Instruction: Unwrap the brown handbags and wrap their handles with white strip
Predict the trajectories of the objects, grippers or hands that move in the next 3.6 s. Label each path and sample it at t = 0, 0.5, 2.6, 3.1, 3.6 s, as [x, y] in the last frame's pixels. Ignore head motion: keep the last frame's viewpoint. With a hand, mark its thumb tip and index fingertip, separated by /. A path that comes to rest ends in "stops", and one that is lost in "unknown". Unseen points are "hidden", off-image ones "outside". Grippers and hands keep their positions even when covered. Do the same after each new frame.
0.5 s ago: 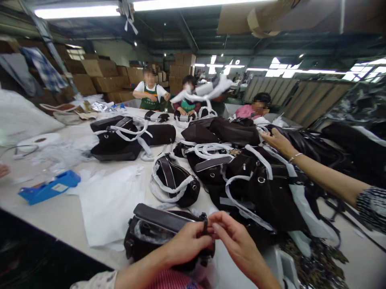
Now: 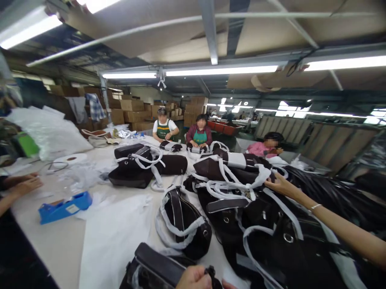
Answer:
brown handbag with white-wrapped handles: outside [157, 286] outside [164, 285] [151, 274]

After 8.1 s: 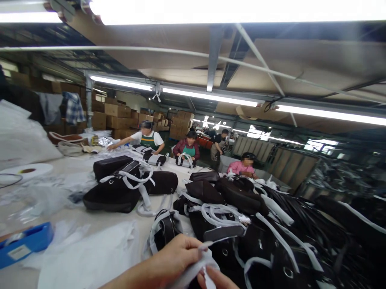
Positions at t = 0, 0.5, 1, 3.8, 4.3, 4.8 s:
brown handbag with white-wrapped handles: hidden hidden hidden [120, 273] [137, 284] [143, 284]
white serrated tie strip: [208, 273] [216, 266] [211, 266] [147, 207] stops
left hand: [209, 258]/[208, 266] [208, 253]/[213, 261] [204, 253]/[213, 257] outside outside outside

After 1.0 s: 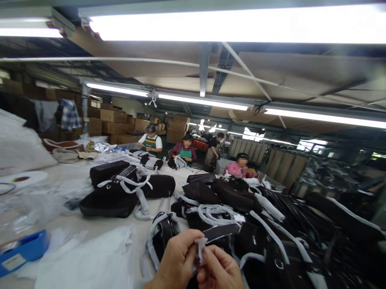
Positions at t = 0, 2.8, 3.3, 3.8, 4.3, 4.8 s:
brown handbag with white-wrapped handles: hidden [120, 267] [136, 283] [141, 283] stops
white serrated tie strip: [201, 250] [144, 204] stops
left hand: [197, 244]/[205, 247] outside outside outside outside outside
right hand: [204, 246]/[199, 261] [146, 186]/[150, 189] [166, 244]/[167, 249] outside outside outside

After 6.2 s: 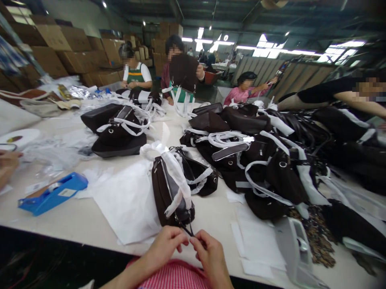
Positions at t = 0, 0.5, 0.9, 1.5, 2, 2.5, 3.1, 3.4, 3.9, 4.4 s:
brown handbag with white-wrapped handles: [172, 194] [175, 192] [175, 191] [174, 189] [177, 188] [183, 188] [179, 185] [177, 182] [175, 185] [174, 185]
small white wrapping strip: hidden hidden hidden [246, 191] [246, 191] [243, 180] [249, 186] [242, 201] [237, 211] [236, 209]
left hand: [187, 234]/[187, 244] [191, 228]/[192, 236] [190, 221]/[197, 229] [196, 218]/[199, 228] [200, 216]/[201, 221] [206, 209]/[208, 217] [205, 209]/[209, 215] [205, 210]/[207, 216] stops
right hand: [190, 237]/[193, 248] [203, 235]/[203, 243] [211, 231]/[205, 228] [246, 228]/[240, 227] [232, 195]/[233, 194] [239, 195]/[233, 196] [236, 211]/[237, 219] [237, 223]/[231, 219] [231, 238]/[227, 225] [235, 231]/[232, 234]

